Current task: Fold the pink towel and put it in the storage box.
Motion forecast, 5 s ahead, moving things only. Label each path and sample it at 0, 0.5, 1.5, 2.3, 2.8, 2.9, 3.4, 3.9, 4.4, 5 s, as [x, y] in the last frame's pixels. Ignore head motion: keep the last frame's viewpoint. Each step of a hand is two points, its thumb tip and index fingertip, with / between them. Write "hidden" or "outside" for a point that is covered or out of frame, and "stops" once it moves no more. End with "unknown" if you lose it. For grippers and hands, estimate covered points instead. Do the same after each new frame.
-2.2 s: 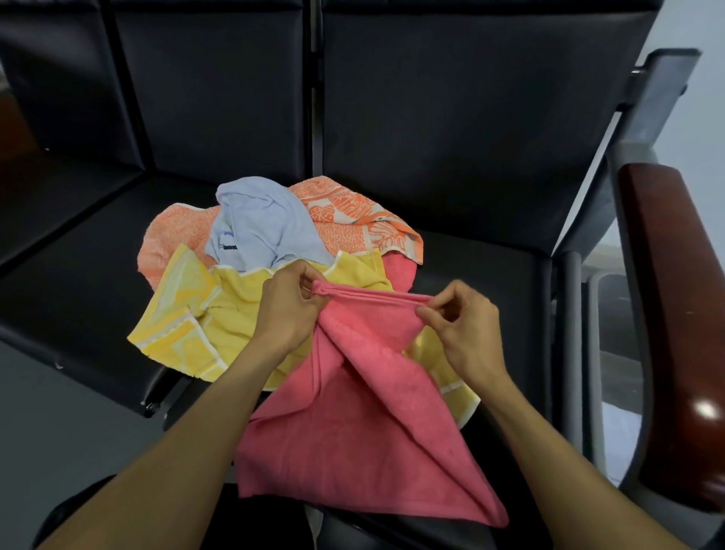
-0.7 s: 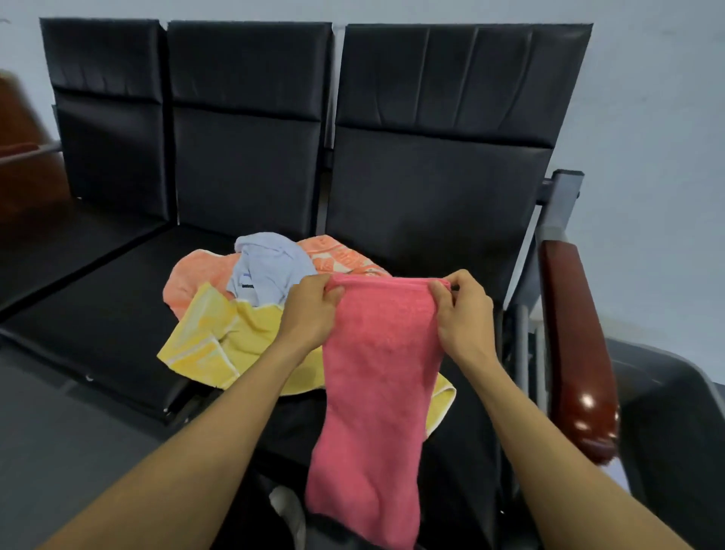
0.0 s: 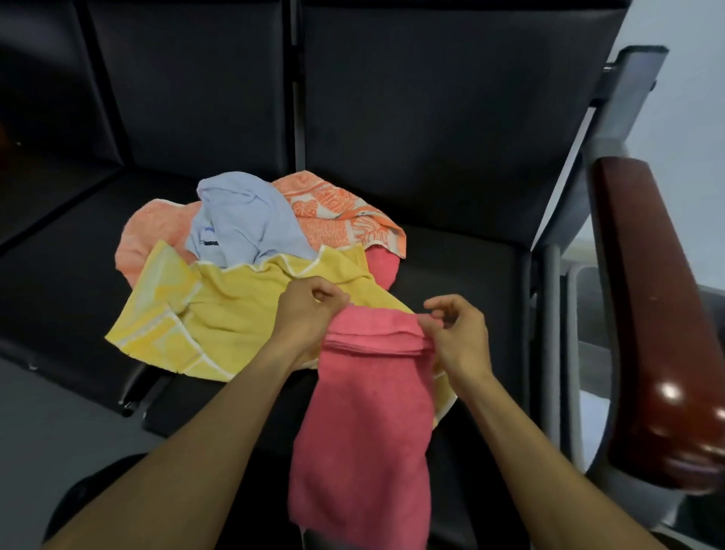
pink towel: [367, 420] [365, 421] [369, 388] [366, 396] [368, 394] [371, 395] [371, 384] [374, 375] [378, 365] [527, 239]
left hand: [352, 292]/[347, 299] [340, 362]/[326, 324] [346, 339]/[355, 321] [331, 389]/[342, 336] [354, 351]/[347, 347] [361, 352]/[352, 337] [355, 332]/[345, 319] [342, 321]/[334, 306] [343, 363]/[364, 315] [473, 219]/[514, 163]
right hand: [421, 317]/[424, 308] [415, 361]/[400, 336] [418, 357]/[408, 329] [390, 408]/[393, 352] [386, 359]/[399, 343] [385, 356]/[402, 339] [407, 346]/[419, 329] [417, 337]/[432, 306] [424, 368]/[397, 309] [647, 221]/[643, 122]

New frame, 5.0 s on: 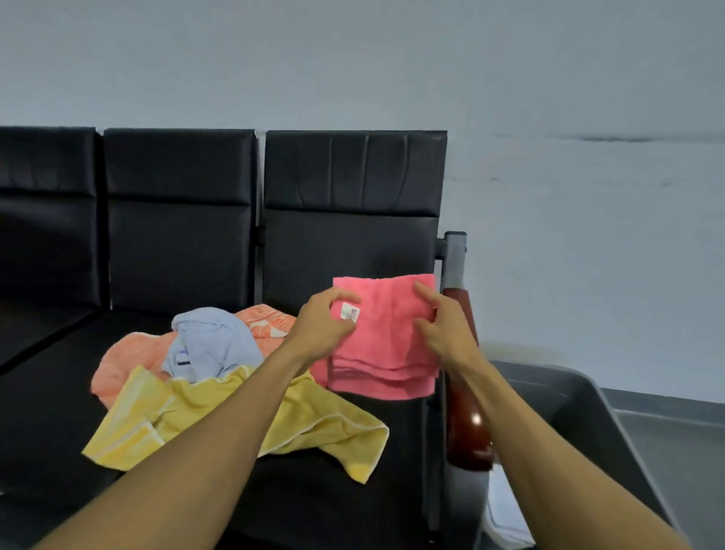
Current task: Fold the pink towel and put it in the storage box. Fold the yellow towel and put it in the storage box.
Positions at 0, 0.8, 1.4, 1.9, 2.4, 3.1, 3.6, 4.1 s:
pink towel: [383, 336] [558, 408] [532, 493] [530, 513] [512, 493] stops
yellow towel: [221, 408] [221, 408] [221, 408] [221, 408] [221, 408] [221, 408] [239, 428] [229, 439]
left hand: [348, 327]/[362, 302] [540, 390]/[542, 364] [517, 474]/[518, 453] [517, 482]/[515, 457] [537, 363]/[545, 334] [272, 384]/[279, 368] [305, 421]/[301, 420] [294, 397]/[292, 410]
right hand: [424, 322]/[416, 282] [619, 418]/[606, 373] [576, 505]/[561, 462] [562, 495]/[560, 473] [573, 356]/[577, 337] [303, 369]/[300, 351] [334, 419]/[324, 421] [328, 383]/[322, 388]

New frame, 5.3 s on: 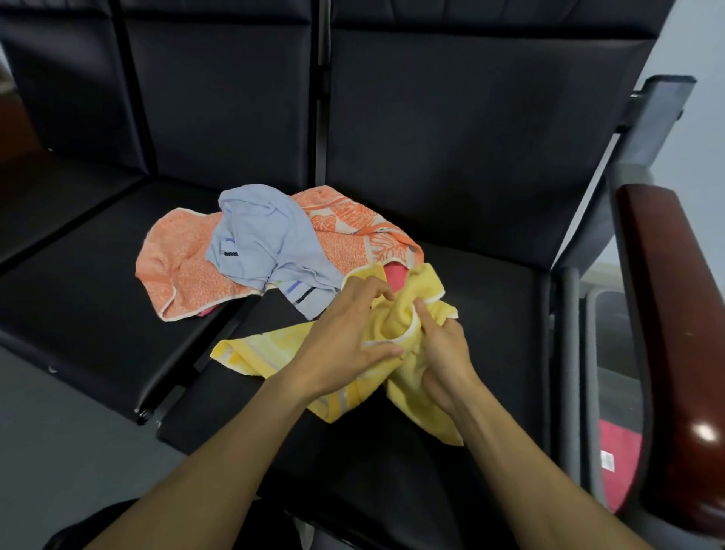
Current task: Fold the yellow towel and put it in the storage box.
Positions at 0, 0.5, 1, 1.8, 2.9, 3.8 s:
yellow towel: [379, 357] [363, 352] [372, 344] [369, 347] [353, 332] [358, 345]
left hand: [405, 348]/[394, 303] [392, 305]/[390, 297] [375, 322]/[375, 310] [380, 303]/[360, 317] [357, 285]/[349, 297] [372, 298]/[365, 305]
right hand: [414, 299]/[397, 306] [376, 325]/[372, 319] [383, 308]/[376, 308] [389, 321]/[399, 298] [395, 309]/[378, 310] [373, 308]/[378, 321]

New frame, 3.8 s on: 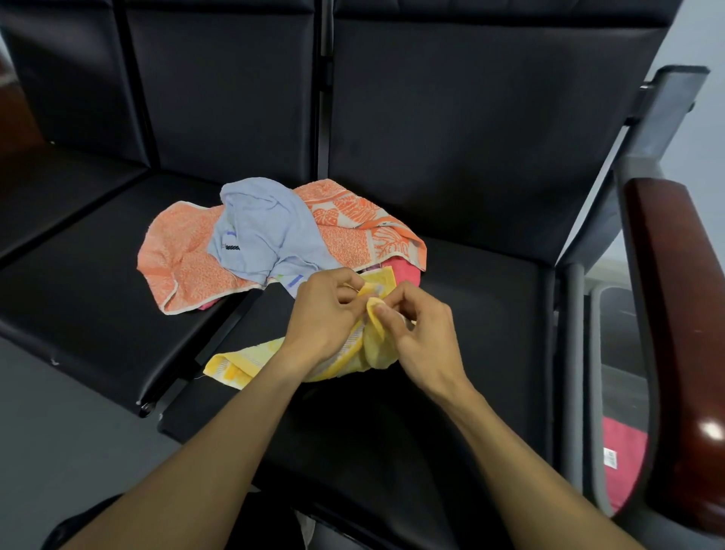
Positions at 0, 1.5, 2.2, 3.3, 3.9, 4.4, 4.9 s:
yellow towel: [360, 340] [347, 334] [335, 334] [324, 336] [318, 295] [344, 296] [361, 278]
left hand: [374, 292]/[367, 299] [327, 279]/[321, 296] [255, 282]/[252, 298] [215, 282]/[218, 294] [174, 221]/[191, 223] [98, 122]/[114, 139] [121, 118]/[139, 137]
right hand: [375, 302]/[380, 316] [393, 307]/[415, 330] [412, 312]/[427, 328] [450, 328]/[454, 333] [515, 212]/[507, 212] [620, 91]/[610, 101] [651, 91]/[636, 102]

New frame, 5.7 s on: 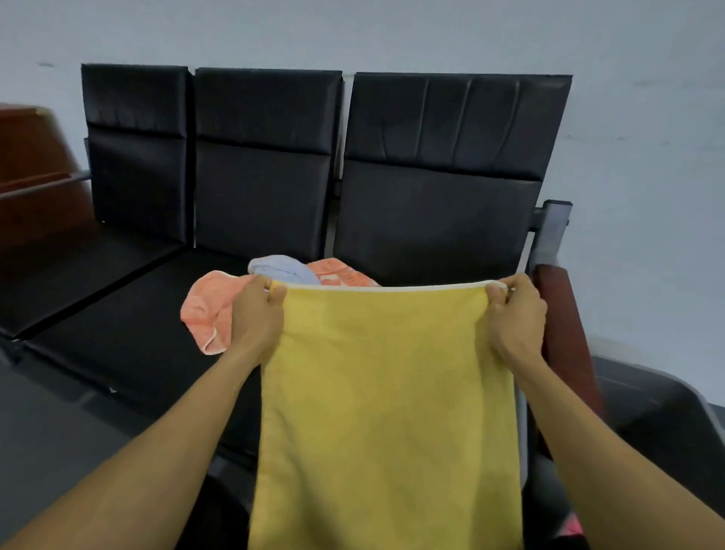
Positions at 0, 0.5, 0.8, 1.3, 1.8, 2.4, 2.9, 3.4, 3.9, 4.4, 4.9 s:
yellow towel: [387, 414] [384, 434] [384, 445] [385, 445] [381, 441] [382, 440] [381, 448] [379, 451] [359, 439] [365, 417] [357, 324]
left hand: [274, 288]/[276, 298] [326, 337]/[321, 354] [365, 355]/[364, 359] [380, 356]/[377, 357] [382, 357]/[376, 355] [391, 364]/[375, 360] [379, 376]/[381, 368] [373, 381]/[376, 372] [328, 346]/[332, 344] [332, 316]/[335, 314] [313, 255]/[318, 249]
right hand: [500, 281]/[498, 286] [444, 345]/[442, 358] [407, 354]/[409, 373] [387, 356]/[388, 360] [384, 358]/[384, 357] [393, 352]/[380, 358] [388, 367]/[382, 351] [381, 377]/[379, 380] [398, 366]/[405, 367] [412, 323]/[409, 322] [423, 259]/[426, 266]

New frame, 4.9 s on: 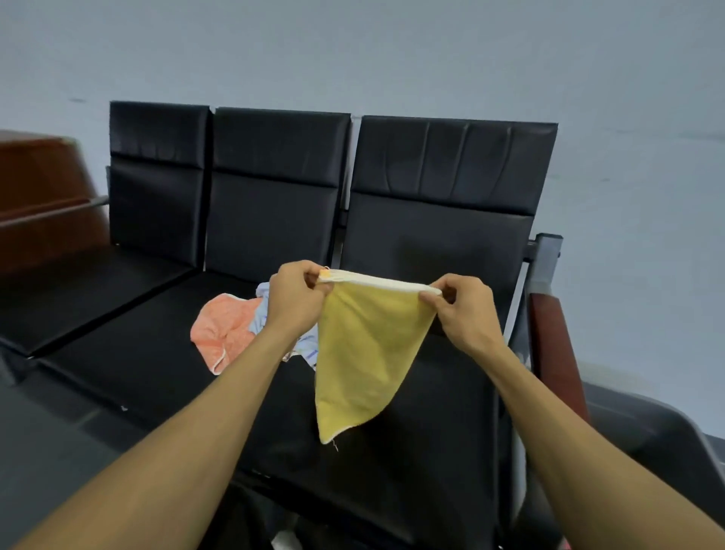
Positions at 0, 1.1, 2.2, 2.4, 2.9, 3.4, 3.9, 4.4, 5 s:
yellow towel: [365, 346] [393, 454] [376, 448] [377, 443] [378, 435] [381, 438] [377, 453] [382, 435] [386, 415]
left hand: [326, 282]/[331, 277] [359, 355]/[360, 364] [349, 406]/[362, 385] [358, 401]/[365, 393] [350, 411]/[362, 389] [375, 417]/[369, 404] [364, 406]/[352, 393] [357, 415]/[363, 402] [361, 392]/[366, 393]
right hand: [425, 288]/[427, 294] [436, 355]/[438, 363] [410, 410]/[402, 390] [407, 400]/[405, 389] [409, 424]/[400, 396] [397, 412]/[389, 397] [398, 412]/[413, 403] [418, 416]/[409, 391] [416, 403]/[402, 391]

